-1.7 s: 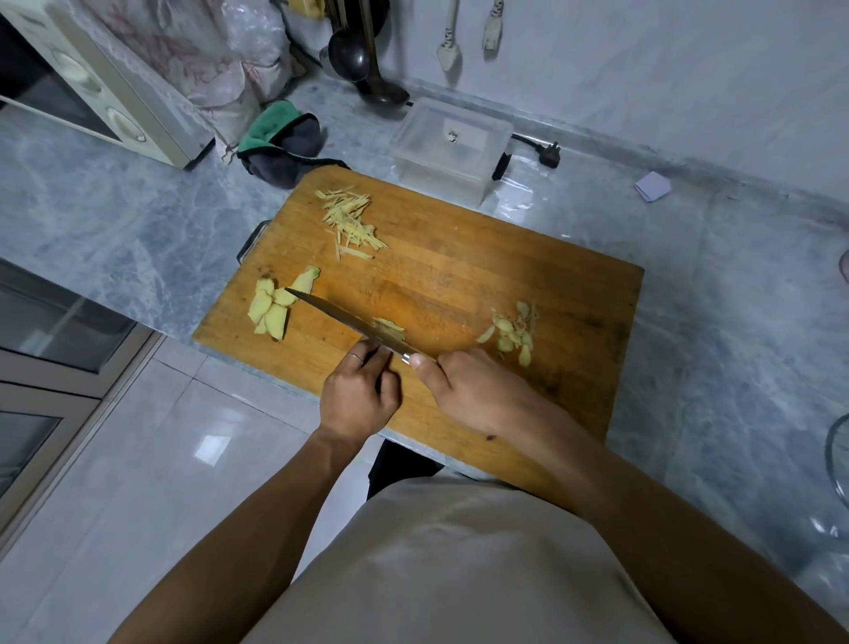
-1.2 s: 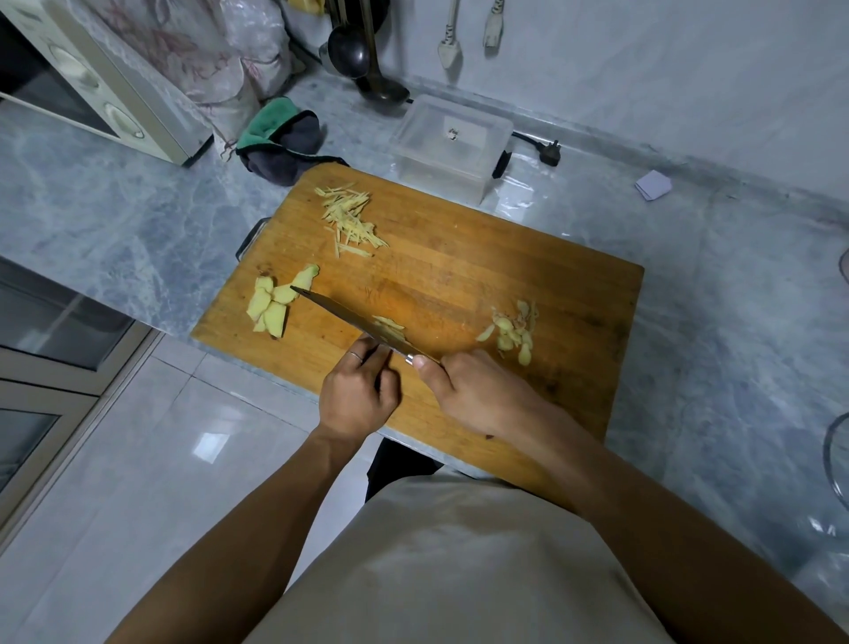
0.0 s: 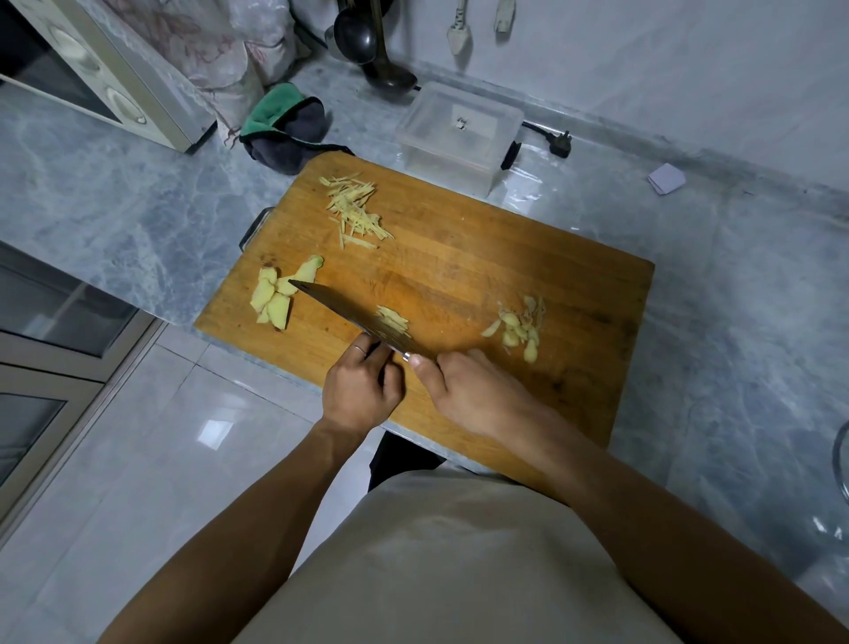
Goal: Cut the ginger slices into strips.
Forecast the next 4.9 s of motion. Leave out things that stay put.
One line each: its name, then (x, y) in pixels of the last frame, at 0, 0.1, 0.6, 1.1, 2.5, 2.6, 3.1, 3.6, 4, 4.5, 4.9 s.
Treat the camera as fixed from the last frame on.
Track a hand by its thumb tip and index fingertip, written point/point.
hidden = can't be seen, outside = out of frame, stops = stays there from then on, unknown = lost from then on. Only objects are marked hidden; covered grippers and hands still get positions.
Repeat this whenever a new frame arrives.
kitchen knife: (363, 320) (362, 321) (365, 324) (356, 319) (369, 326) (370, 325) (370, 313) (376, 313) (381, 312) (375, 317) (371, 314)
left hand: (385, 361)/(393, 358) (385, 361)/(392, 358) (384, 361)/(391, 357) (387, 360)/(394, 354) (383, 361)/(392, 352) (384, 361)/(392, 353) (387, 361)/(392, 344) stops
right hand: (415, 350)/(442, 389) (413, 348)/(440, 387) (413, 350)/(448, 393) (402, 350)/(434, 388) (417, 352)/(457, 396) (417, 352)/(456, 397) (418, 335)/(450, 383) (425, 329)/(458, 388) (432, 331)/(471, 383) (424, 338)/(469, 391) (422, 332)/(463, 388)

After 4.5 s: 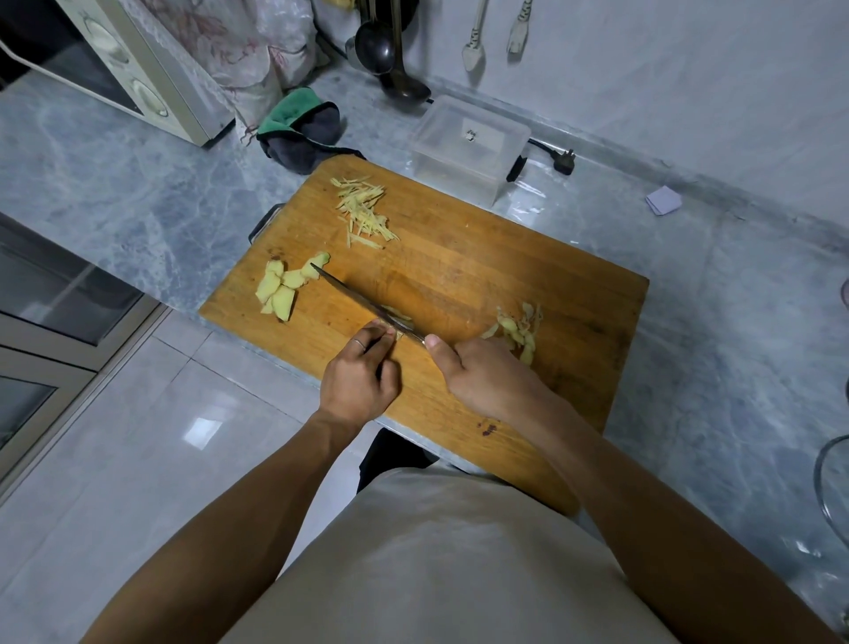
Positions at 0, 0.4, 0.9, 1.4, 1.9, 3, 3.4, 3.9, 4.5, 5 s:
right hand: (425, 333)/(466, 387) (424, 327)/(460, 384) (421, 330)/(462, 383) (425, 331)/(459, 387) (408, 334)/(448, 382) (419, 335)/(456, 386) (420, 336)/(457, 388) (415, 332)/(455, 386) (409, 337)/(451, 384) (416, 340)/(458, 389)

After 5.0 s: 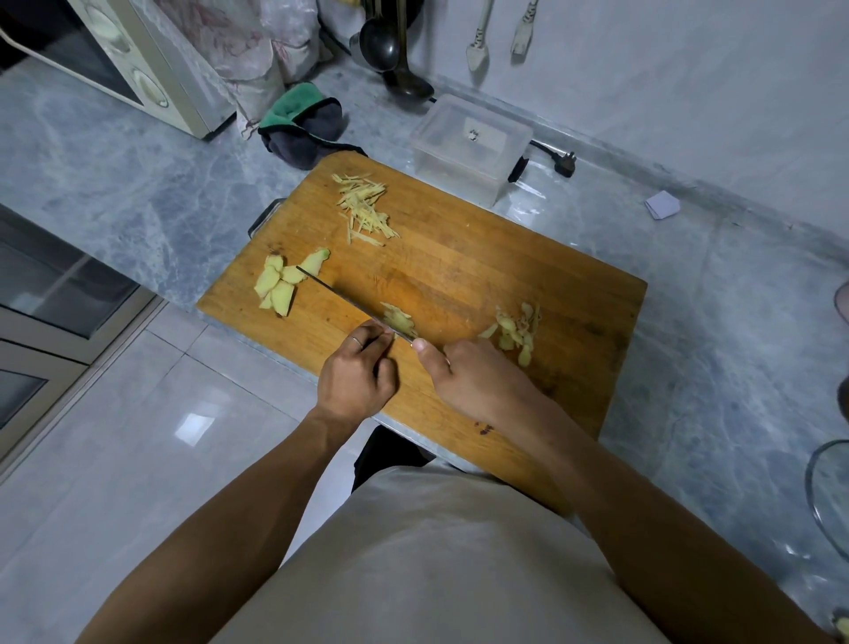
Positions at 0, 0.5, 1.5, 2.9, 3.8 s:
right hand: (416, 338)/(457, 387) (406, 336)/(444, 382) (405, 340)/(439, 386) (408, 343)/(446, 389) (411, 344)/(447, 391)

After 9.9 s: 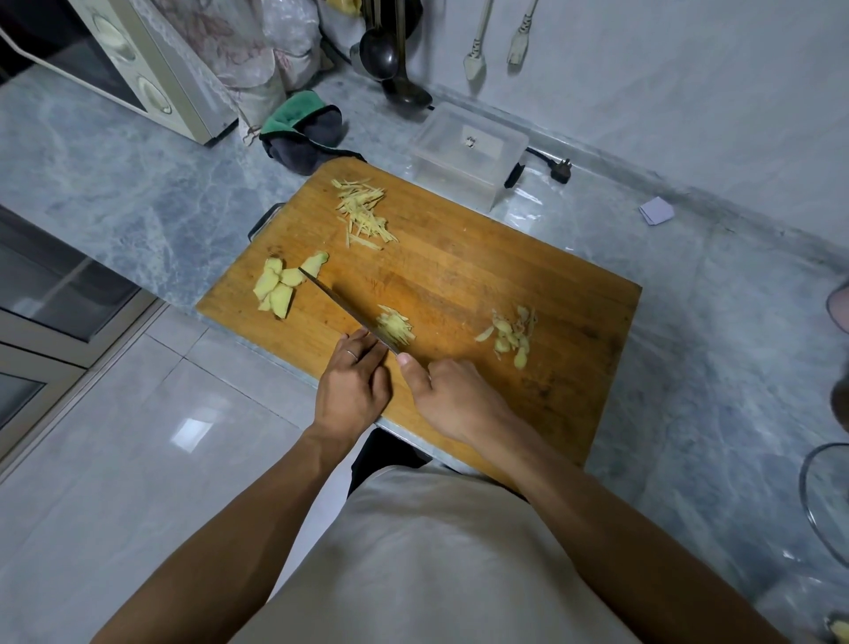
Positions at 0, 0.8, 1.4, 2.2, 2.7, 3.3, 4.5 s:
kitchen knife: (361, 320) (362, 310) (378, 321) (394, 359) (392, 358) (424, 307) (443, 232)
left hand: (374, 358)/(381, 354) (376, 369)/(381, 350) (351, 357)/(367, 337) (368, 324)/(394, 309) (395, 312)/(403, 314) (329, 239)/(334, 238) (389, 322)/(399, 309)
right hand: (401, 351)/(436, 404) (401, 335)/(432, 392) (423, 332)/(451, 388) (422, 394)/(464, 372) (428, 401)/(474, 385) (465, 346)/(503, 373) (477, 270)/(480, 326)

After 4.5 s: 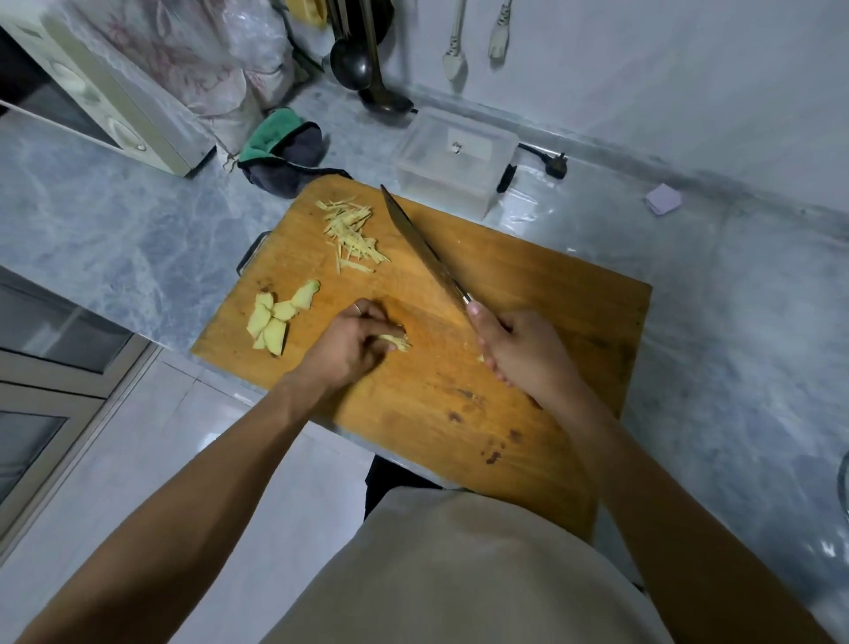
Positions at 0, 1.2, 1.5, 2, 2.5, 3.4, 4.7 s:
kitchen knife: (431, 259) (384, 260) (354, 265) (360, 297) (376, 287) (373, 301) (353, 311)
bunch of ginger strips: (393, 340) (371, 257) stops
ginger slice: (302, 297) (300, 296) (302, 292) (336, 338) (351, 345) stops
small ginger slice: (313, 285) (313, 285) (313, 285) (313, 285) (313, 285) (352, 335) (347, 335)
left hand: (387, 350)/(396, 335) (301, 285)/(303, 280) (307, 287)/(309, 282) (345, 344)/(338, 342) (320, 311)/(324, 306) (342, 363)/(356, 344) (259, 342)/(264, 342)
right hand: (471, 298)/(480, 353) (426, 301)/(441, 353) (396, 312)/(418, 362) (403, 336)/(438, 381) (427, 328)/(454, 373) (420, 342)/(450, 388) (402, 346)/(426, 388)

